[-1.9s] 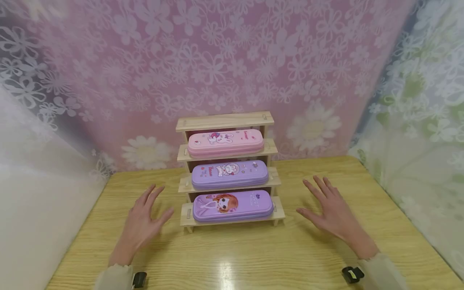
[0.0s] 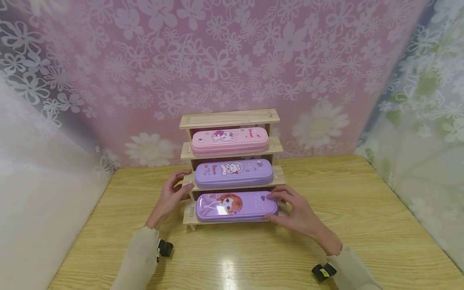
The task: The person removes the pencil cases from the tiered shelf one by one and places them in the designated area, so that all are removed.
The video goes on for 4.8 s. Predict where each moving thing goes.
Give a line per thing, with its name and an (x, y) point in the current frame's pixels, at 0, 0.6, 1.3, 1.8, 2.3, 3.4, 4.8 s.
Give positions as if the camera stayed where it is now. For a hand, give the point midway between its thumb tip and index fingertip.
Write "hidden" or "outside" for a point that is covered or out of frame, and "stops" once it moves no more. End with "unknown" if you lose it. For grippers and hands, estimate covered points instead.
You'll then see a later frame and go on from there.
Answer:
purple pencil case with cartoon girl: (237, 206) (245, 209) (246, 209) (249, 212) (259, 211) (294, 206) (331, 197)
right hand: (271, 208) (280, 214) (277, 210) (280, 214) (288, 213) (324, 211) (362, 208)

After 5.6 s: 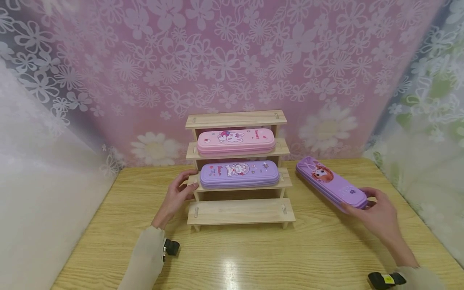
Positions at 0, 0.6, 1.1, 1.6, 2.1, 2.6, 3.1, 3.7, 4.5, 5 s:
purple pencil case with cartoon girl: (330, 184) (324, 182) (317, 184) (313, 185) stops
right hand: (355, 197) (341, 197) (331, 201) (327, 202) (324, 191) (309, 184) (292, 180) (277, 176) (272, 180) (272, 180)

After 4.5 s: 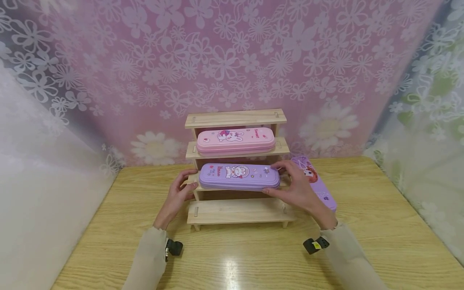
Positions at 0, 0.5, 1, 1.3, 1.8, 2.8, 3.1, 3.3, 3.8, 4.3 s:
lavender pencil case with bunny: (239, 176) (240, 177) (254, 179) (260, 182) (276, 186) (312, 190) (326, 188) (336, 184) (354, 176) (360, 179)
right hand: (272, 179) (271, 179) (283, 183) (290, 186) (307, 188) (346, 196) (360, 195) (369, 194) (381, 187) (382, 187)

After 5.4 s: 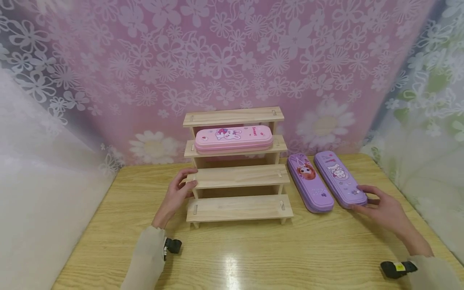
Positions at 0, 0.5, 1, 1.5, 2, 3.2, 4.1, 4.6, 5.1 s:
right hand: (357, 197) (359, 191) (340, 176) (320, 164) (304, 156) (272, 140) (263, 142) (262, 144) (267, 148)

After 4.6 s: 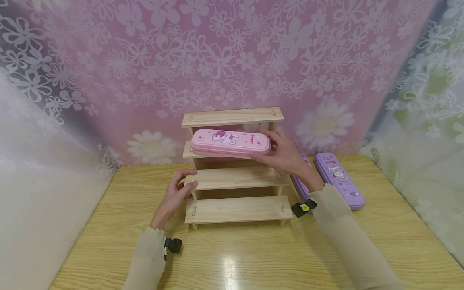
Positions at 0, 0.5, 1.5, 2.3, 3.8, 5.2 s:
pink pencil case with bunny: (231, 143) (238, 143) (264, 149) (298, 149) (353, 161) (376, 175)
right hand: (261, 144) (266, 149) (295, 158) (328, 167) (378, 179) (394, 188)

